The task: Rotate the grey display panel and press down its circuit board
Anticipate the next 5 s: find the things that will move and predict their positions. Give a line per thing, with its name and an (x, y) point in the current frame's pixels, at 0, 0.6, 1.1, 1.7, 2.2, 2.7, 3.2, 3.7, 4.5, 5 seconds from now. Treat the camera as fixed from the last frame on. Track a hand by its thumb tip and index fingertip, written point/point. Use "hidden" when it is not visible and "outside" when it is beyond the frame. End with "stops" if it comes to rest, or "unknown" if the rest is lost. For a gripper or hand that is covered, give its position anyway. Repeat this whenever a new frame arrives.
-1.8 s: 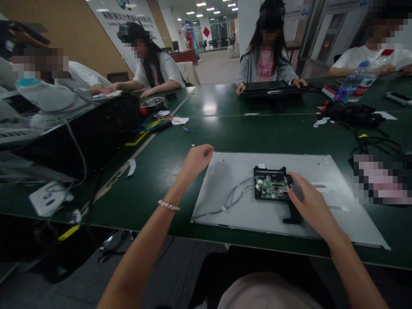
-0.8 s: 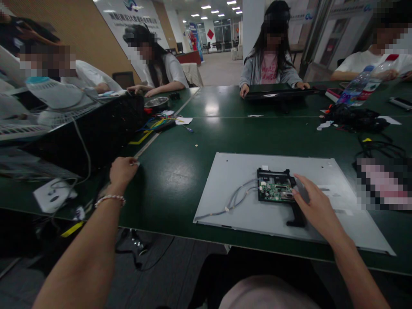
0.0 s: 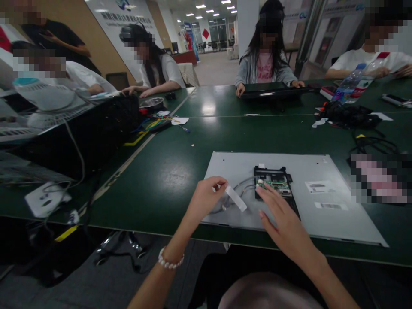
grey display panel: (282, 195) (282, 195) (282, 195) (282, 195) (282, 195) (282, 195) (282, 195) (278, 189) (269, 186) (261, 185)
long white tape strip: (236, 198) (234, 189) (231, 185) (231, 183) (234, 184) (241, 189) (240, 174) stops
left hand: (224, 186)/(228, 187) (228, 187)/(228, 175) (228, 203)/(233, 193) (232, 201)/(238, 189) (237, 194)/(236, 183) (243, 198)/(240, 184) (231, 188)/(224, 173) (210, 190)/(205, 177) (212, 188)/(212, 183) (211, 187)/(205, 181)
right hand: (263, 212)/(256, 192) (247, 221)/(235, 207) (245, 219)/(235, 204) (246, 218)/(237, 202) (249, 226)/(242, 202) (267, 226)/(260, 203) (358, 200)/(363, 185) (350, 192)/(357, 179) (338, 188)/(343, 175) (327, 190)/(329, 175)

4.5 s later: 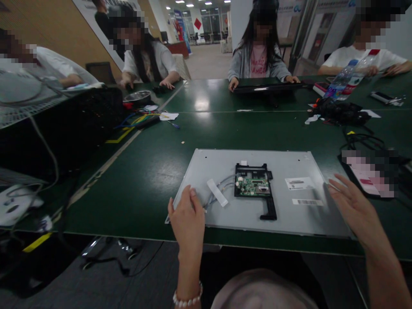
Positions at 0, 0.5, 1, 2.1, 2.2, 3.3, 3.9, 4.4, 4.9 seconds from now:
grey display panel: (257, 190) (249, 189) (239, 188) (226, 184) (225, 183) (216, 181) (214, 181) (210, 185) (210, 185)
green circuit board in black bracket with cables: (252, 183) (252, 183) (252, 183) (252, 183) (252, 183) (252, 183) (252, 183) (219, 175) hidden
left hand: (194, 195)/(195, 188) (194, 192)/(188, 185) (188, 187)/(182, 183) (286, 215)/(283, 196) (281, 213)/(279, 195) (263, 206)/(263, 193) (259, 203)/(259, 191) (222, 194)/(207, 198) unknown
right hand: (329, 191)/(334, 177) (318, 193)/(321, 176) (307, 197)/(308, 176) (289, 206)/(282, 183) (286, 207)/(279, 185) (269, 218)/(262, 189) (268, 213)/(259, 192) (267, 218)/(258, 200) (266, 219)/(256, 201)

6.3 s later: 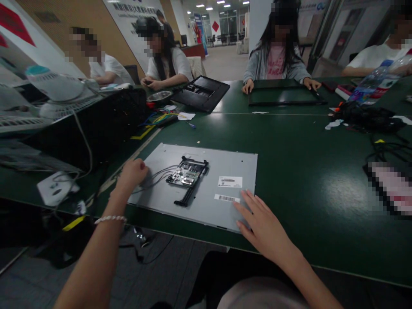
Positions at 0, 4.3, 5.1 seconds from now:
right hand: (241, 223)/(234, 204) (281, 189)/(269, 178) (285, 187)/(272, 176)

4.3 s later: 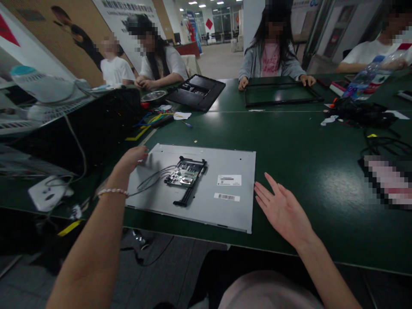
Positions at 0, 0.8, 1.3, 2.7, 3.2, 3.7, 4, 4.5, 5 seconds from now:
grey display panel: (194, 185) (199, 186) (206, 188) (226, 194) (234, 196) (238, 198) (241, 198) (278, 199) (279, 198)
right hand: (279, 183)/(267, 174) (283, 181)/(270, 171) (293, 187)/(279, 174) (324, 194)/(308, 180) (328, 196)/(318, 180) (318, 197)/(318, 182) (321, 196)/(322, 181) (383, 197)/(369, 181) unknown

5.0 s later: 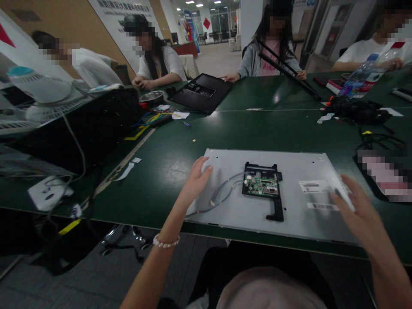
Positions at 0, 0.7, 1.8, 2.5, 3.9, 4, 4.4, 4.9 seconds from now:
small white tape piece: (136, 160) (136, 160) (136, 160) hidden (260, 162) (260, 162) (256, 165) (256, 165)
left hand: (212, 169)/(211, 160) (252, 198)/(254, 176) (177, 160)/(173, 158) unknown

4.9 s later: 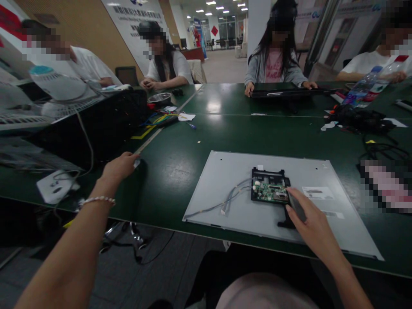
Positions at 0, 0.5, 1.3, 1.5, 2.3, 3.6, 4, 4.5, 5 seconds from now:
grey display panel: (275, 200) (275, 200) (275, 200) (275, 200) (275, 200) (275, 200) (276, 192) (278, 190) (279, 188)
long white tape strip: (136, 163) (147, 165) (237, 197) (238, 197) (231, 193) (241, 191) stops
left hand: (137, 164)/(142, 160) (145, 157)/(146, 156) (227, 186)/(224, 188) (227, 187)/(226, 190) (231, 200)/(233, 194) (223, 186)/(219, 177) (219, 187)/(212, 176) (221, 184)/(213, 173) (228, 190)/(222, 179)
right hand: (290, 208)/(287, 190) (295, 208)/(291, 191) (265, 217)/(255, 199) (257, 217)/(244, 202) (240, 214)/(234, 205) (361, 215)/(369, 198) (373, 202)/(377, 188) (361, 198)/(371, 183) (349, 192)/(355, 178)

